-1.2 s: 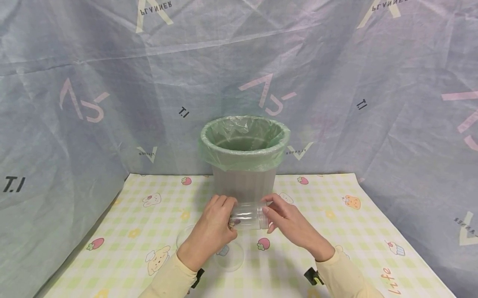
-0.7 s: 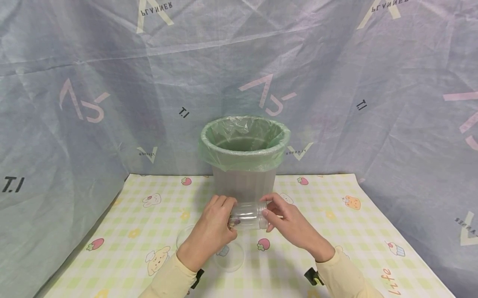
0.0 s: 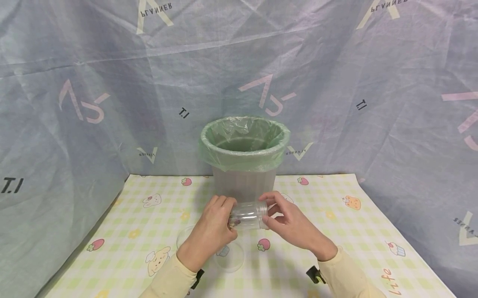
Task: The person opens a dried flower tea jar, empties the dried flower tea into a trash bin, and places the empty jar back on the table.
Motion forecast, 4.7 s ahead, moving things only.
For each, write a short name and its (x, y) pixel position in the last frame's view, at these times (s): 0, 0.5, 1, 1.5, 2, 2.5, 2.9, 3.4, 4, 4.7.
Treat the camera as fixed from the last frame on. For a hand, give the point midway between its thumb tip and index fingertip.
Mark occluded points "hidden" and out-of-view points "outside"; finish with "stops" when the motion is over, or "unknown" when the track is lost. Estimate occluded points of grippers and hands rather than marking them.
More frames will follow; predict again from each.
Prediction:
small clear plastic jar lid: (264, 215) (265, 215) (265, 215) (266, 215) (267, 215) (270, 211) (275, 211) (285, 218) (295, 226) (299, 247)
right hand: (261, 209) (262, 211) (262, 214) (263, 214) (265, 216) (269, 212) (274, 212) (284, 219) (292, 228) (299, 247)

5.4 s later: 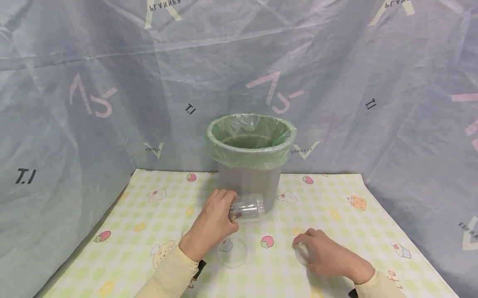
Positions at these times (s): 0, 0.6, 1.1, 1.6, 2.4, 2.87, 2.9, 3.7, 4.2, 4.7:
tall clear plastic jar: (245, 209) (245, 208) (244, 209) (245, 207) (241, 201) (233, 193) (232, 192) (213, 180) (211, 178) (208, 176)
dried flower tea: (234, 214) (234, 214) (233, 215) (233, 214) (227, 209) (219, 202) (218, 200) (202, 190) (200, 190) (197, 188)
left hand: (234, 212) (235, 212) (235, 212) (234, 210) (230, 206) (225, 200) (224, 200) (208, 186) (207, 185) (204, 184)
right hand: (303, 259) (304, 259) (302, 259) (298, 248) (295, 204) (293, 185) (293, 184) (280, 151) (275, 154) (274, 154)

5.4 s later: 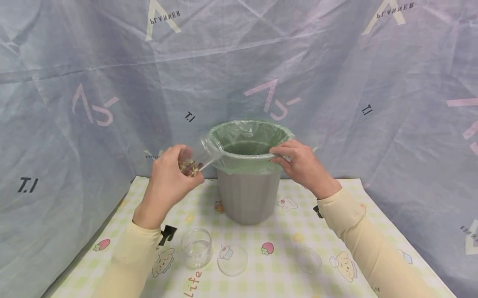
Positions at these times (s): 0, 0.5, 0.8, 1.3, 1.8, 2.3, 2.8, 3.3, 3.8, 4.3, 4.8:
tall clear plastic jar: (200, 156) (201, 130) (206, 122) (213, 117) (220, 114) (225, 119) (230, 121) (233, 123) (236, 123) (238, 123) (240, 123)
dried flower tea: (190, 168) (191, 143) (196, 133) (203, 127) (209, 125) (215, 125) (224, 126) (228, 128) (238, 132) (239, 133) hidden
left hand: (197, 166) (194, 140) (197, 132) (201, 125) (206, 124) (212, 123) (217, 122) (220, 120) (223, 115) (229, 111) (236, 111)

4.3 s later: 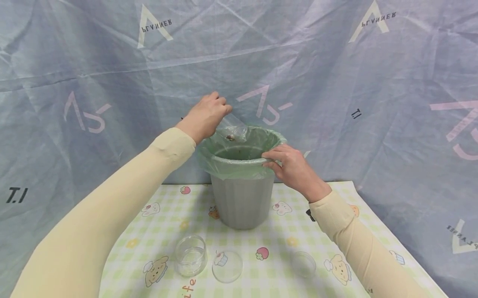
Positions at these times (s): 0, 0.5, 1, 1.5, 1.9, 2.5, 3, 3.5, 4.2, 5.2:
tall clear plastic jar: (231, 128) (233, 128) (232, 131) (232, 131) (234, 130) (234, 128) (231, 127) (226, 121) (216, 120) (202, 141)
left hand: (222, 116) (228, 116) (234, 120) (233, 120) (232, 118) (227, 118) (217, 122) (208, 123) (208, 131) (206, 152)

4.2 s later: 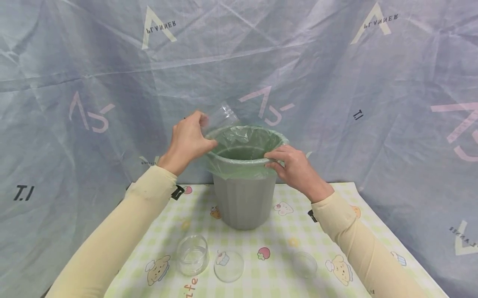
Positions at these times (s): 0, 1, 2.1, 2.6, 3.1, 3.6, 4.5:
tall clear plastic jar: (219, 121) (206, 142) (234, 192) (243, 206) (253, 218) (264, 227) (272, 247)
left hand: (211, 131) (209, 152) (240, 205) (249, 217) (260, 228) (271, 238) (277, 258)
right hand: (266, 163) (265, 163) (269, 161) (272, 161) (277, 161) (284, 163) (301, 173)

